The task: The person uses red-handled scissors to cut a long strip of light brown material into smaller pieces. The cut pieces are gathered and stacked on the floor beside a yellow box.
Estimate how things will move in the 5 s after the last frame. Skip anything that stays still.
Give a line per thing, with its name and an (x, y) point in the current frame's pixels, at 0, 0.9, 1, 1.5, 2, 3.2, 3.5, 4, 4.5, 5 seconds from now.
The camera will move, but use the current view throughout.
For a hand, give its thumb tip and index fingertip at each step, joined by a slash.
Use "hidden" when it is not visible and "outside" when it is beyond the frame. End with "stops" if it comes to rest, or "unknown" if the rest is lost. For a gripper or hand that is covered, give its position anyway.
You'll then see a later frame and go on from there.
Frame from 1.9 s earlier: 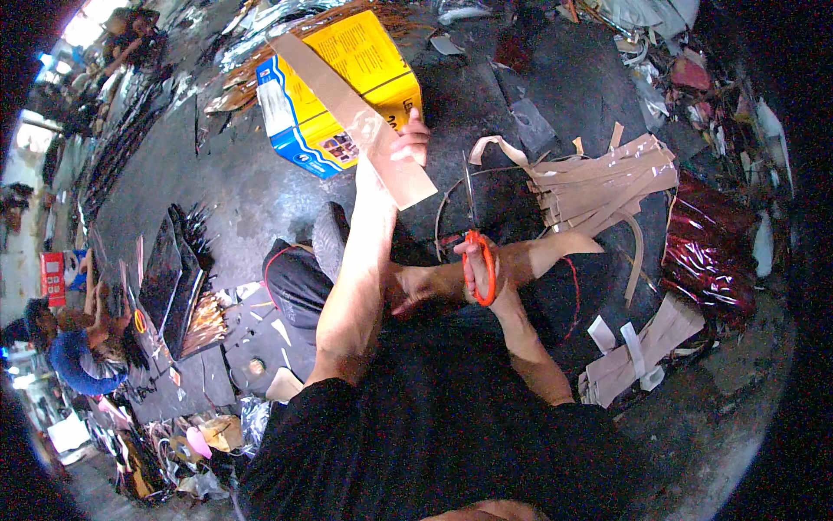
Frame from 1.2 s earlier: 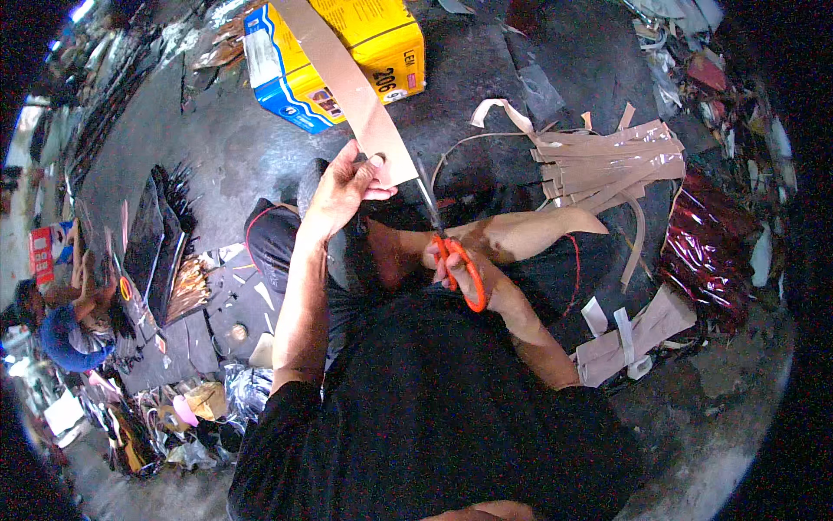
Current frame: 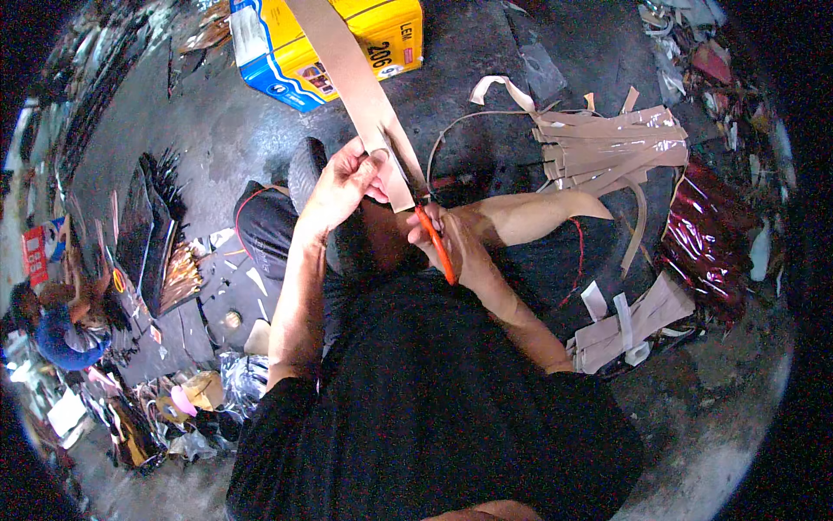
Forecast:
red-handled scissors: (418, 207) (416, 198) (419, 202) (412, 201) (402, 193) (412, 177) (413, 185) (410, 176) (413, 162) (573, 134)
wide light brown strip: (358, 85) (371, 110) (373, 113) (364, 125) (362, 123) (377, 128) (370, 123) (363, 130) (356, 135) (458, 78)
left hand: (381, 154)/(389, 151) (387, 156)/(395, 155) (385, 158)/(395, 156) (364, 144)/(375, 138) (368, 147)/(378, 148) (364, 113)/(374, 110) (351, 90)/(362, 86) (348, 79)/(362, 78) (369, 101)/(379, 85) (555, 81)/(533, 16)
right hand: (411, 238)/(417, 226) (419, 232)/(417, 228) (417, 231)/(414, 225) (409, 230)/(409, 223) (396, 224)/(404, 222) (400, 213)/(407, 207) (404, 223)/(413, 205) (422, 179)/(403, 179) (398, 194)/(401, 177) (507, 164)/(541, 140)

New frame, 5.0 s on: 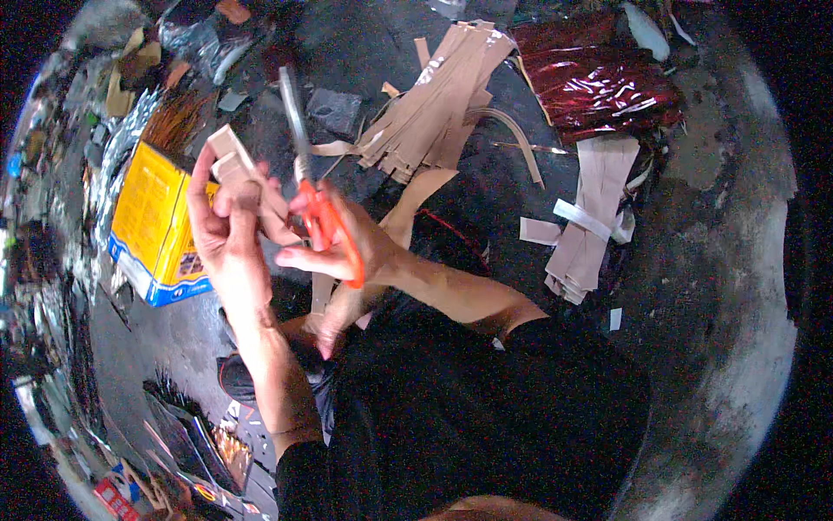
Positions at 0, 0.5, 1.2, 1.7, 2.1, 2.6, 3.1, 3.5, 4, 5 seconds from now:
red-handled scissors: (306, 185) (509, 52) (529, 193) (528, 193) (529, 191) (536, 197) stops
wide light brown strip: (260, 195) (474, 50) (455, 79) (455, 79) hidden hidden hidden hidden hidden hidden
curled pale scrap strip: (333, 148) (332, 149) (340, 136) (357, 129) (273, 177) (322, 237) (333, 188) (350, 298) (560, 59) hidden
clear plastic scrap: (335, 112) (335, 112) (343, 108) (308, 139) (270, 178) (354, 257) (368, 285) (376, 301) (567, 54) hidden
left hand: (240, 188)/(206, 157) (306, 155)/(293, 139) (328, 117)/(325, 100) (366, 104)/(365, 97) (239, 174)/(237, 166) (324, 217)/(320, 195) (393, 275)/(399, 261) (267, 251)/(268, 241) (277, 279)/(279, 273) (249, 286)/(245, 281)
right hand: (294, 248)/(303, 206) (494, 50)/(502, 60) (520, 204)/(538, 196) (520, 204)/(538, 199) (519, 201)/(539, 197) (358, 241)/(369, 161) (367, 173)/(360, 169) (322, 281)/(324, 279) (586, 74)/(578, 75) (498, 177)/(488, 175)

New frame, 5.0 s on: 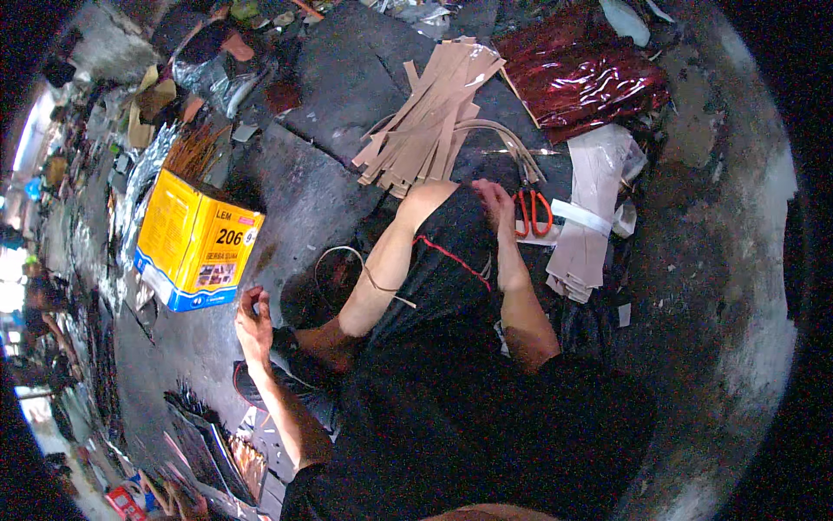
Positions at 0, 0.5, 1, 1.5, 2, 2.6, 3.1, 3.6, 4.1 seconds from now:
left hand: (262, 296)/(258, 292) (270, 297)/(267, 290) (215, 317)/(213, 314) (239, 323)/(235, 316) (266, 330)/(267, 326) (337, 324)/(332, 330) (278, 338)/(268, 349) (305, 305)/(288, 312) (310, 311)/(299, 314)
right hand: (488, 183)/(480, 183) (488, 232)/(489, 228) (379, 175)/(386, 160) (300, 276)/(316, 263) (479, 138)/(459, 135) (500, 208)/(504, 204) (506, 207)/(509, 206) (497, 212)/(504, 209) (498, 207)/(507, 202)

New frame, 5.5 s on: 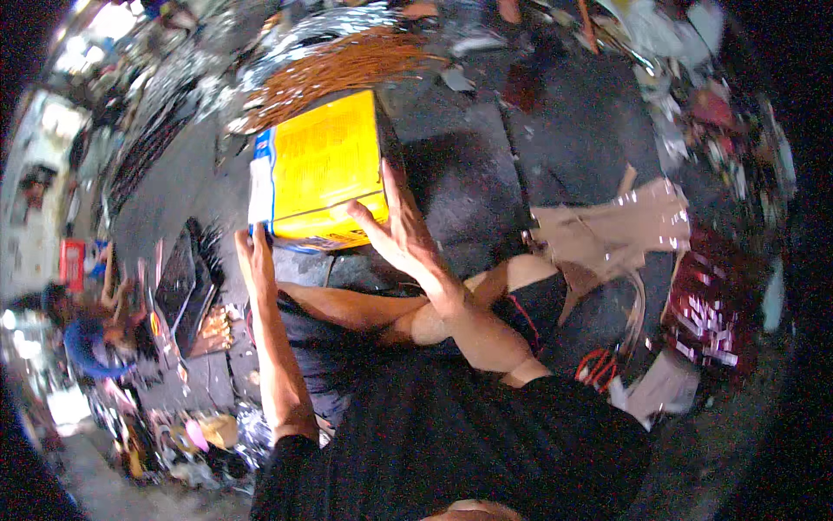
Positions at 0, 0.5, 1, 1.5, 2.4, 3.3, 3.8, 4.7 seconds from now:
yellow and blue tin box: (325, 173) (373, 150) (387, 153) stops
narrow light brown strip: hidden hidden hidden (573, 197) (540, 217) (603, 214) (562, 132) (572, 178)
left hand: (260, 225)/(254, 225) (295, 206)/(293, 206) (423, 254)/(427, 250) (490, 222)/(492, 222) (477, 256)/(480, 255) (247, 264)/(235, 269) (485, 85)/(483, 81) (554, 205)/(551, 197)
right hand: (356, 204)/(388, 159) (431, 164)/(452, 136) (565, 217)/(563, 205) (515, 225)/(523, 212) (489, 266)/(491, 258) (678, 205)/(670, 199) (613, 130)/(607, 123) (602, 224)/(601, 221)

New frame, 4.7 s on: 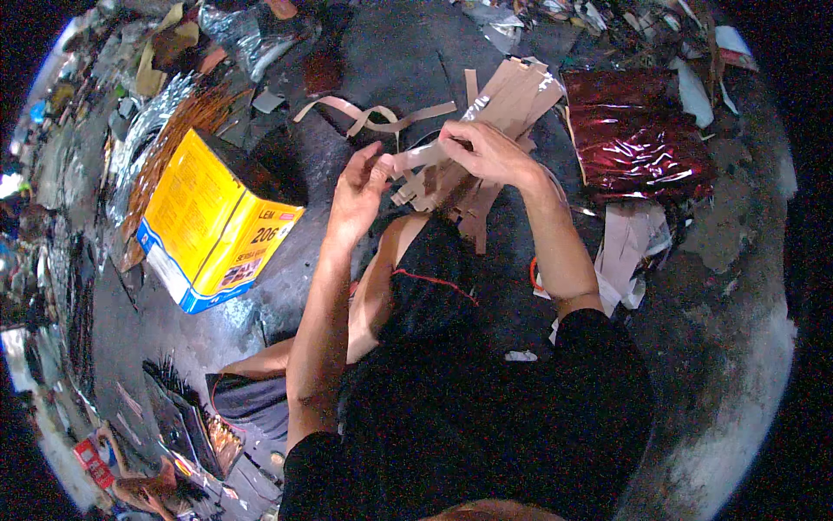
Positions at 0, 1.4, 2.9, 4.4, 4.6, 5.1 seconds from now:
narrow light brown strip: (423, 156) (394, 181) (389, 235) (434, 101) (411, 72) (369, 115)
left hand: (385, 161)/(383, 155) (370, 230)/(370, 225) (263, 292)/(262, 297) (163, 277)/(179, 275) (139, 96)/(167, 100) (335, 185)/(330, 174)
right hand: (447, 146)/(448, 143) (380, 229)/(379, 220) (318, 296)/(289, 264) (467, 23)/(473, 4) outside (406, 176)/(419, 169)

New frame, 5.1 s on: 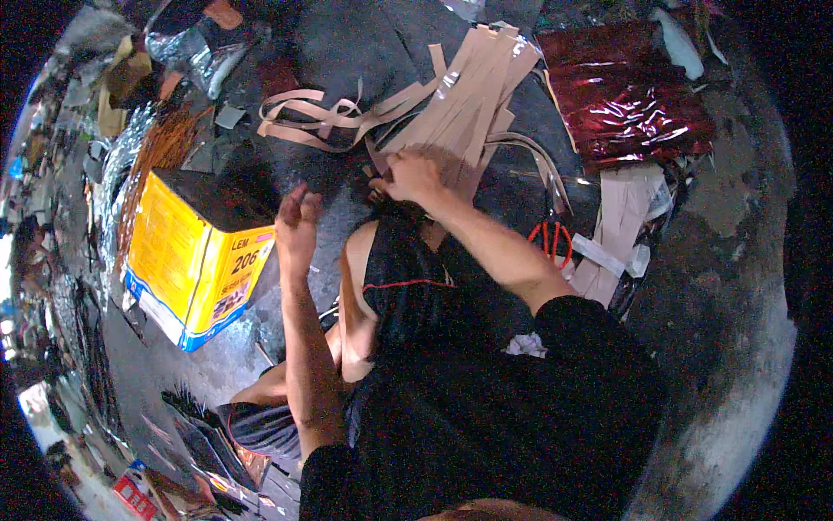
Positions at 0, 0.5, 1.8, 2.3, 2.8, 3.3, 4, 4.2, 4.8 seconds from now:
narrow light brown strip: hidden (417, 132) (392, 150) (391, 142) (437, 138) (424, 60) (438, 78) stops
left hand: (306, 196)/(301, 184) (307, 240)/(309, 228) (339, 206)/(345, 200) (363, 214)/(362, 213) (200, 391)/(196, 399) (153, 110)/(143, 99) (334, 219)/(334, 207) (371, 188)/(369, 183) (385, 190)/(389, 194)
right hand: (382, 171)/(394, 160) (386, 150)/(385, 146) (357, 205)/(366, 191) (381, 206)/(385, 201) (526, 69)/(516, 70) outside (392, 173)/(390, 170) (386, 173)/(387, 167) (396, 195)/(402, 185)

